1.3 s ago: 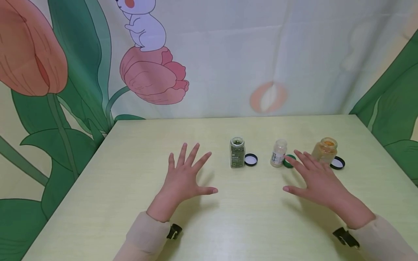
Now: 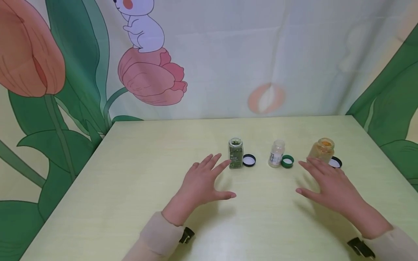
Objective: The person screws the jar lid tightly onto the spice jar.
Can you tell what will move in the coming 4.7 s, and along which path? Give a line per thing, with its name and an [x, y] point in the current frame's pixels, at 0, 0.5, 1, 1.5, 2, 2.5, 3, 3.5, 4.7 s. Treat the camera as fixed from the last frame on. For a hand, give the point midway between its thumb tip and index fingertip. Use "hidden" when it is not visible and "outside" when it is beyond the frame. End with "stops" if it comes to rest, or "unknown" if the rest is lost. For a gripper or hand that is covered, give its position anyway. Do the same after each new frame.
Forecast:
left hand: [225, 172] [239, 176] [254, 178] [275, 178] [290, 174] [300, 166] [307, 157] [306, 152] [304, 147]
right hand: [283, 171] [291, 172] [299, 175] [311, 174] [319, 171] [323, 167] [321, 162] [322, 158] [320, 158]

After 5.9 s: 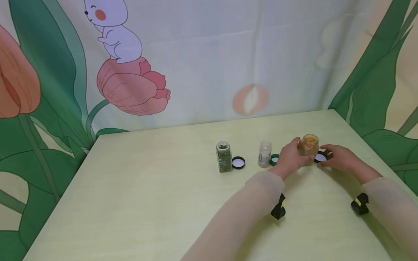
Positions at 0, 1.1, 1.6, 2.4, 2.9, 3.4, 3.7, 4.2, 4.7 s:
glass jar of orange spice: [308, 147] [309, 148] [308, 149] [309, 151] [309, 152] [307, 154] [307, 156] [304, 160] [302, 164]
wide black jar lid with white liner: [321, 157] [321, 156] [321, 157] [322, 158] [322, 160] [322, 162] [323, 163] [324, 166] [324, 170]
left hand: [291, 145] [290, 146] [291, 146] [291, 149] [291, 150] [290, 153] [289, 155] [287, 158] [284, 162]
right hand: [304, 153] [304, 154] [304, 154] [304, 155] [305, 156] [306, 159] [306, 160] [307, 162] [306, 165]

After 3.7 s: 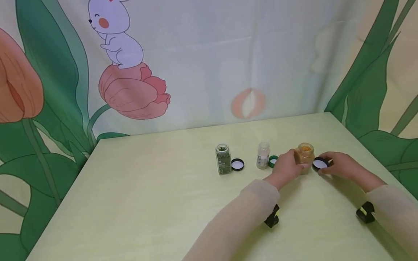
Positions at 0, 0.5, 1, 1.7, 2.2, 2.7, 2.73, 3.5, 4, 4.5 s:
glass jar of orange spice: [304, 157] [302, 161] [300, 165] [294, 170] [289, 174] [282, 177] [281, 177] [265, 180] [254, 182] [246, 183]
wide black jar lid with white liner: [320, 164] [321, 166] [321, 170] [317, 173] [312, 176] [306, 180] [306, 180] [292, 182] [284, 181] [281, 178]
left hand: [287, 157] [286, 159] [283, 163] [278, 168] [273, 172] [267, 175] [267, 175] [253, 176] [244, 178] [237, 178]
right hand: [304, 161] [304, 163] [304, 167] [300, 170] [295, 173] [289, 177] [288, 177] [276, 179] [269, 179] [265, 176]

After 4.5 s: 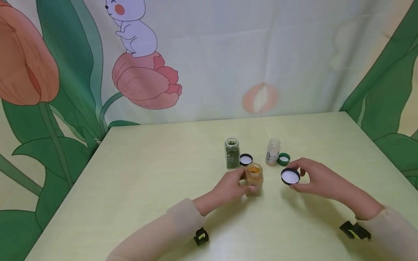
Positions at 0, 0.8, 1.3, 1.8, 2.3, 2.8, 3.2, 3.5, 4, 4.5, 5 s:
glass jar of orange spice: [254, 179] [243, 180] [237, 180] stops
wide black jar lid with white liner: [291, 176] [274, 175] [263, 173] [259, 173] [255, 172] [252, 172] [252, 170] [251, 169] [250, 169] [245, 165] [236, 165]
left hand: [245, 174] [235, 173] [230, 173] stops
right hand: [274, 173] [260, 172] [251, 171] [248, 171] [245, 170] [242, 170] [241, 168] [241, 167] [239, 166] [234, 163] [228, 163]

